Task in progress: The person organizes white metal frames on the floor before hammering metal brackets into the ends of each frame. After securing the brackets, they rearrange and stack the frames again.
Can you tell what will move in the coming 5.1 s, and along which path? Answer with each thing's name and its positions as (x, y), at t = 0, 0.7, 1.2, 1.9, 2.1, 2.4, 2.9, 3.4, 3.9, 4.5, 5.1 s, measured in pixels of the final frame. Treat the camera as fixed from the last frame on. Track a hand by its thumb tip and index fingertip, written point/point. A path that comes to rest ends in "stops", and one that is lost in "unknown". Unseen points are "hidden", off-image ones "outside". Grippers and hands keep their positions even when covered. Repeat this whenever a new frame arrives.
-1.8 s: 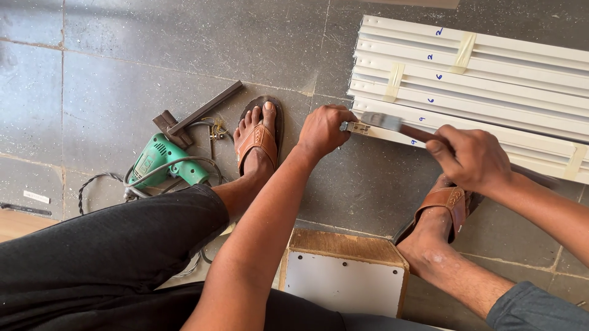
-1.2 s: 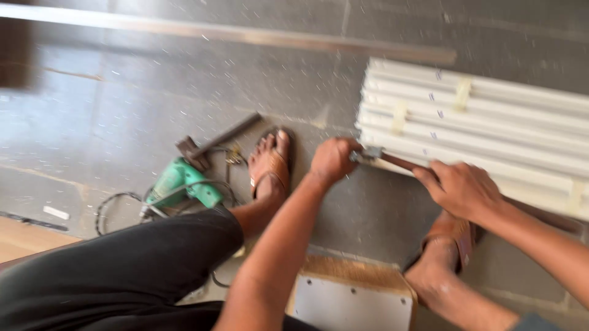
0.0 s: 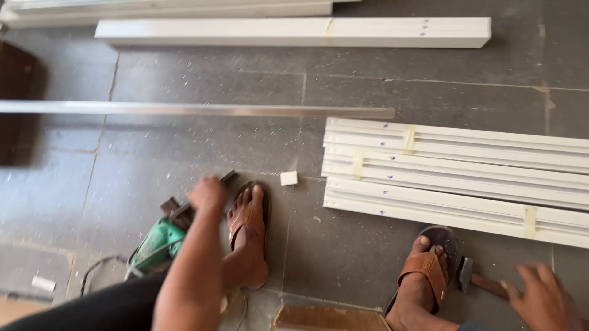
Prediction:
dark metal lever punch tool: (191, 202) (345, 170) (392, 206) (378, 212) (378, 211) (375, 181) (360, 145) (352, 137) (353, 147) (351, 151) (334, 142)
left hand: (215, 183)/(214, 181) (298, 135)/(306, 161) (350, 177)/(342, 179) (345, 204)/(353, 192) (347, 197)/(352, 184) (340, 173)/(320, 131) (342, 145)/(329, 106) (340, 143)/(327, 104) (341, 159)/(337, 121) (336, 165)/(345, 149) (318, 148)/(298, 112)
right hand: (506, 285)/(519, 266) (456, 241)/(480, 194) (458, 241)/(481, 195) unknown

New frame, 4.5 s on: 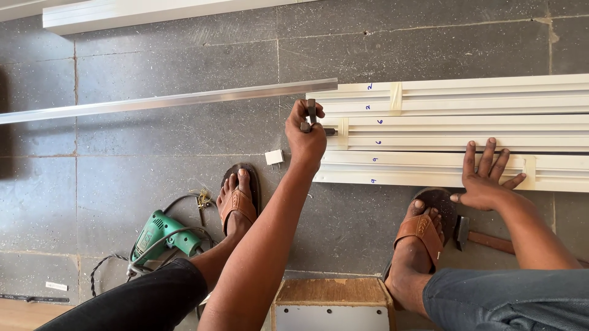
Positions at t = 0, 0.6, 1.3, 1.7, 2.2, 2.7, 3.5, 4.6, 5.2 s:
dark metal lever punch tool: (313, 119) (291, 111) (281, 98) (310, 105) (313, 116) (307, 112) (202, 105) stops
taped white frame bundle marked 2: (453, 96) (453, 96) (449, 123) (464, 115) (464, 115) (464, 115) (464, 115) outside outside
taped white frame bundle marked 6: (451, 133) (451, 133) (448, 157) (461, 152) stops
taped white frame bundle marked 9: (457, 170) (457, 170) (454, 193) (463, 191) stops
left hand: (312, 134)/(318, 115) (288, 118)/(260, 80) (282, 106)/(254, 69) (312, 117)/(293, 78) (310, 127)/(310, 109) (301, 120)/(292, 95) (218, 140)/(214, 129) (321, 133)/(305, 117) (342, 105)/(330, 93)
right hand: (450, 194)/(471, 145) (436, 189)/(460, 139) (402, 171)/(426, 127) (400, 174)/(424, 130) (399, 173)/(423, 129) (399, 172)/(422, 129) (447, 166)/(463, 131) (478, 203)/(469, 154) (476, 206)/(476, 148)

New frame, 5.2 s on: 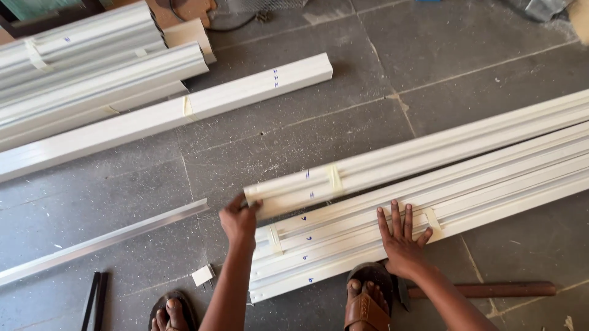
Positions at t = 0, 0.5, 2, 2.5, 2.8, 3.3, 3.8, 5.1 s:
taped white frame bundle marked 2: (423, 152) (374, 111) (293, 79) stops
taped white frame bundle marked 6: (426, 190) (426, 190) (329, 132) (303, 105) stops
taped white frame bundle marked 9: (429, 225) (429, 225) (429, 225) (429, 225) (378, 227) (317, 140) (315, 128) (302, 128)
taped white frame bundle marked 5: (103, 92) (103, 92) (103, 92) (103, 92) (103, 92) (103, 92) (91, 65) (299, 143)
left hand: (258, 203)/(245, 193) (180, 127)/(172, 133) (221, 134)/(225, 137) (260, 175)/(239, 149) (311, 253)/(312, 214) (235, 177)/(231, 146) (163, 77)/(160, 45) (296, 165)/(304, 141)
right hand: (399, 259)/(380, 209) (374, 154)/(397, 126) (362, 146)/(380, 119) (351, 155)/(348, 130) (423, 232)/(402, 193) (330, 146)/(314, 128) (309, 135)/(292, 115) (393, 182)/(392, 147)

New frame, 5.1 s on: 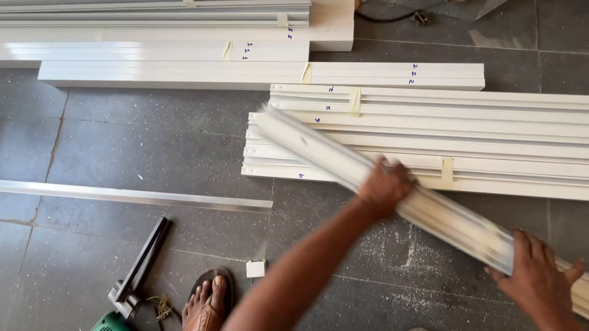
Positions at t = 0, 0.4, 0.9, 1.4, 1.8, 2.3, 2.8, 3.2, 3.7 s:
taped white frame bundle marked 5: (428, 211) (433, 259) (375, 270) stops
taped white frame bundle marked 7: outside outside outside outside outside outside (293, 138) (402, 171) (424, 254)
left hand: (390, 208)/(413, 183) (425, 271)/(441, 246) (304, 61)/(307, 46) outside (247, 3)/outside (244, 26)/outside (406, 208)/(439, 175) (300, 177)/(315, 130) (390, 244)/(389, 227)
right hand: (500, 277)/(524, 236) (523, 295)/(527, 264) (443, 237)/(467, 198) unknown

